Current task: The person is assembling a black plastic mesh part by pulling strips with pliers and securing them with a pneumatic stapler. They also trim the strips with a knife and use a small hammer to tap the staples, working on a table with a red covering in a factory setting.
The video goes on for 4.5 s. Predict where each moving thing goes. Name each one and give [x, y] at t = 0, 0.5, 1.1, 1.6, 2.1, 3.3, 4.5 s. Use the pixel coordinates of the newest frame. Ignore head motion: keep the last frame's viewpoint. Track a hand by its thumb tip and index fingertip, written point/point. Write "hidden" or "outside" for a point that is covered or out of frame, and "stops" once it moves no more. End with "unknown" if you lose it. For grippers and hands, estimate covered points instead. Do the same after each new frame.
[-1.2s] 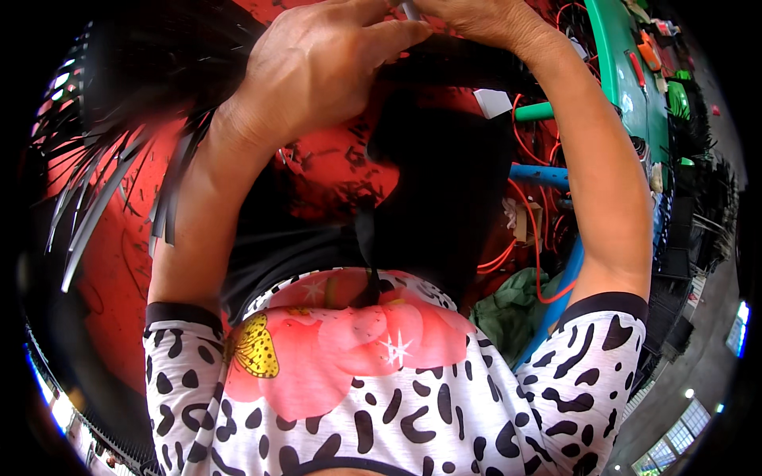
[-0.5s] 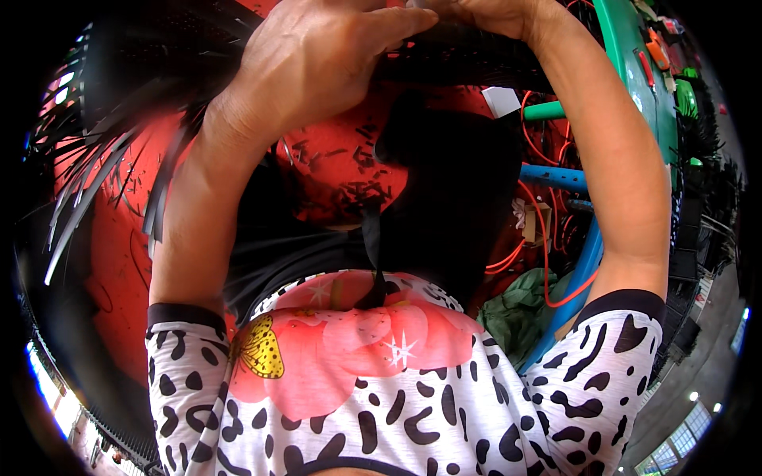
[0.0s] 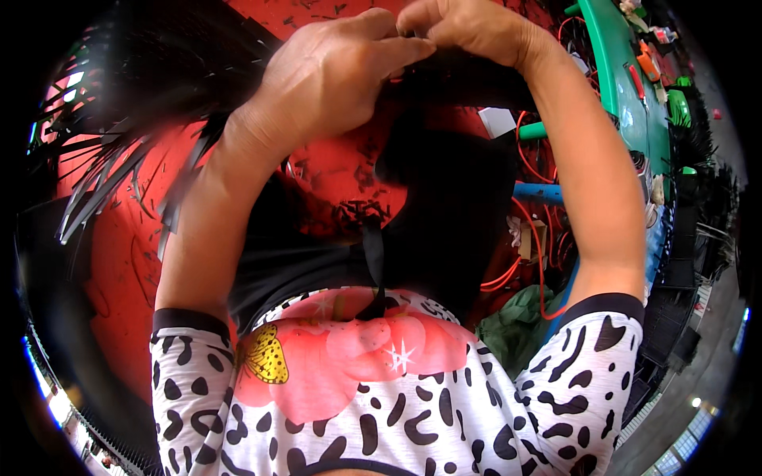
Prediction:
black woven plastic mesh part with loose strips: [232, 69] [225, 67] [233, 88] [243, 93] [236, 98] [381, 82] [255, 54]
left hand: [389, 70]/[424, 45] [377, 50]/[405, 32] [391, 75]/[393, 51] [402, 81]/[395, 52] [387, 104]/[408, 57] [385, 61]/[394, 36] [392, 22]/outside
right hand: [424, 49]/[396, 49] [396, 71]/[408, 57] [439, 51]/[455, 40] [407, 14]/[410, 13] [401, 42]/[403, 39] [497, 33]/[512, 21] [615, 194]/[625, 199]

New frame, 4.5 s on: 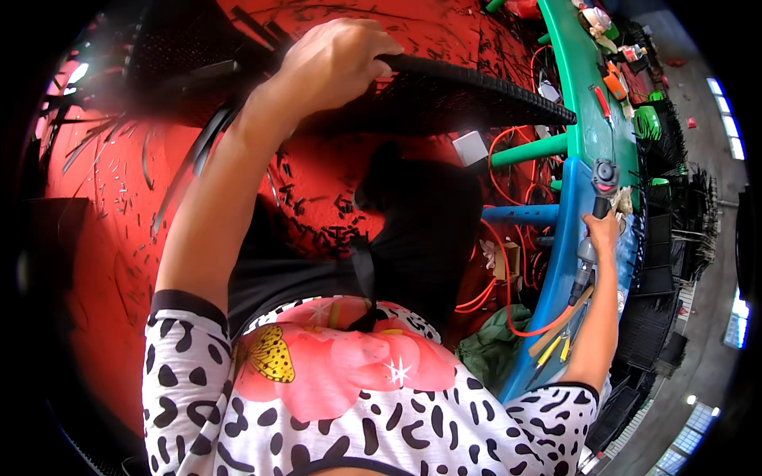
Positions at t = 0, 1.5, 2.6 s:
black woven plastic mesh part with loose strips: [262, 81] [249, 104] [267, 109]
gray pneumatic stapler with red cap: [600, 214] [499, 169] [477, 173]
left hand: [381, 61]/[385, 39] [376, 102]/[393, 81] [388, 100]/[407, 93]
right hand: [584, 209]/[594, 212] [496, 269]/[496, 249] [461, 263]/[467, 263]

